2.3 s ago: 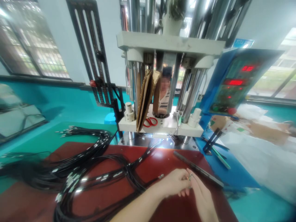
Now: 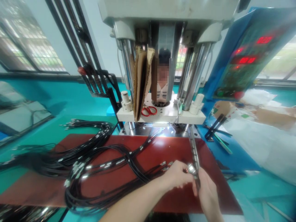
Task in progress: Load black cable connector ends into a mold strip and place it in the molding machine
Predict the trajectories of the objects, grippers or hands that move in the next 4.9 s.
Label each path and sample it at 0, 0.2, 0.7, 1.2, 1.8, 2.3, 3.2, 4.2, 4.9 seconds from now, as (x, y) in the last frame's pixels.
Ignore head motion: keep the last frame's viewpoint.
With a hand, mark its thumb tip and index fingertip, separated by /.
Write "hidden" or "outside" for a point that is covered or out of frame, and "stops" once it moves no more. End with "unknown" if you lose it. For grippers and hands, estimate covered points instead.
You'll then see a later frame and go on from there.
metal mold strip: (195, 157) (193, 157) (191, 156) (195, 161) (189, 158) (192, 161) (190, 160) (188, 158) (187, 159)
black cable bundle with metal connectors: (189, 170) (189, 169) (188, 169) (184, 162) (185, 163) (183, 161) (182, 159) (179, 155) (172, 164)
left hand: (190, 179)/(189, 180) (192, 179)/(190, 179) (190, 177)/(189, 179) (190, 168)/(189, 171) (189, 168)/(187, 171) (189, 166)/(187, 166) (184, 162)/(182, 166) (184, 157)/(179, 160) (175, 150)/(173, 149)
right hand: (199, 167)/(195, 179) (199, 168)/(195, 179) (195, 167)/(190, 169) (199, 167)/(194, 162) (194, 167)/(192, 160) (197, 168)/(194, 161) (197, 170)/(195, 162) (195, 170)/(193, 162) (195, 170)/(192, 162)

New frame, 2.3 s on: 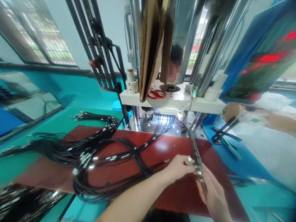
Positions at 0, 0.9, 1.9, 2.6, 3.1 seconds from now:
black cable bundle with metal connectors: (189, 162) (187, 159) (185, 156) (177, 164) (179, 169)
left hand: (195, 168)/(193, 167) (190, 163)/(187, 166) (190, 158)/(184, 160) (181, 149)/(178, 149) (184, 152)/(184, 158)

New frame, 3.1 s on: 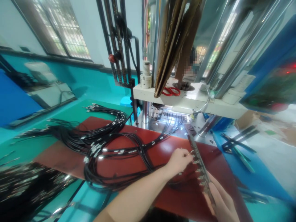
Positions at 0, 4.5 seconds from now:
black cable bundle with white labels: (119, 151) (173, 132)
left hand: (193, 156)/(192, 162) (174, 134)/(174, 137)
right hand: (210, 182)/(204, 172) (188, 108)/(186, 111)

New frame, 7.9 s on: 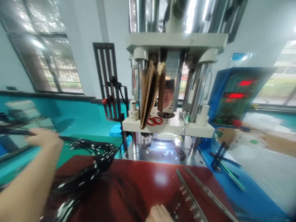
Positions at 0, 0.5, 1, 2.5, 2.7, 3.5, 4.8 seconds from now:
black cable bundle with metal connectors: hidden (168, 205) (149, 209) (132, 164) (144, 162) (153, 165) (157, 165)

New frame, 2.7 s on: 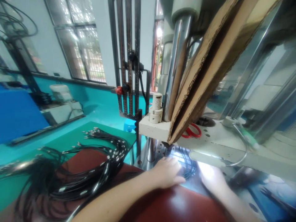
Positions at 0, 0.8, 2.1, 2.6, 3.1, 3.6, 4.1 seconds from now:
black cable bundle with metal connectors: (160, 179) (170, 182) (175, 183) (171, 181) (174, 183) (171, 180) (171, 177)
left hand: (186, 182)/(180, 170) (180, 165)/(191, 160) (203, 166)/(201, 155) (185, 165)/(185, 152) (190, 163)/(185, 151) (187, 158)/(183, 147) (180, 151)/(175, 144)

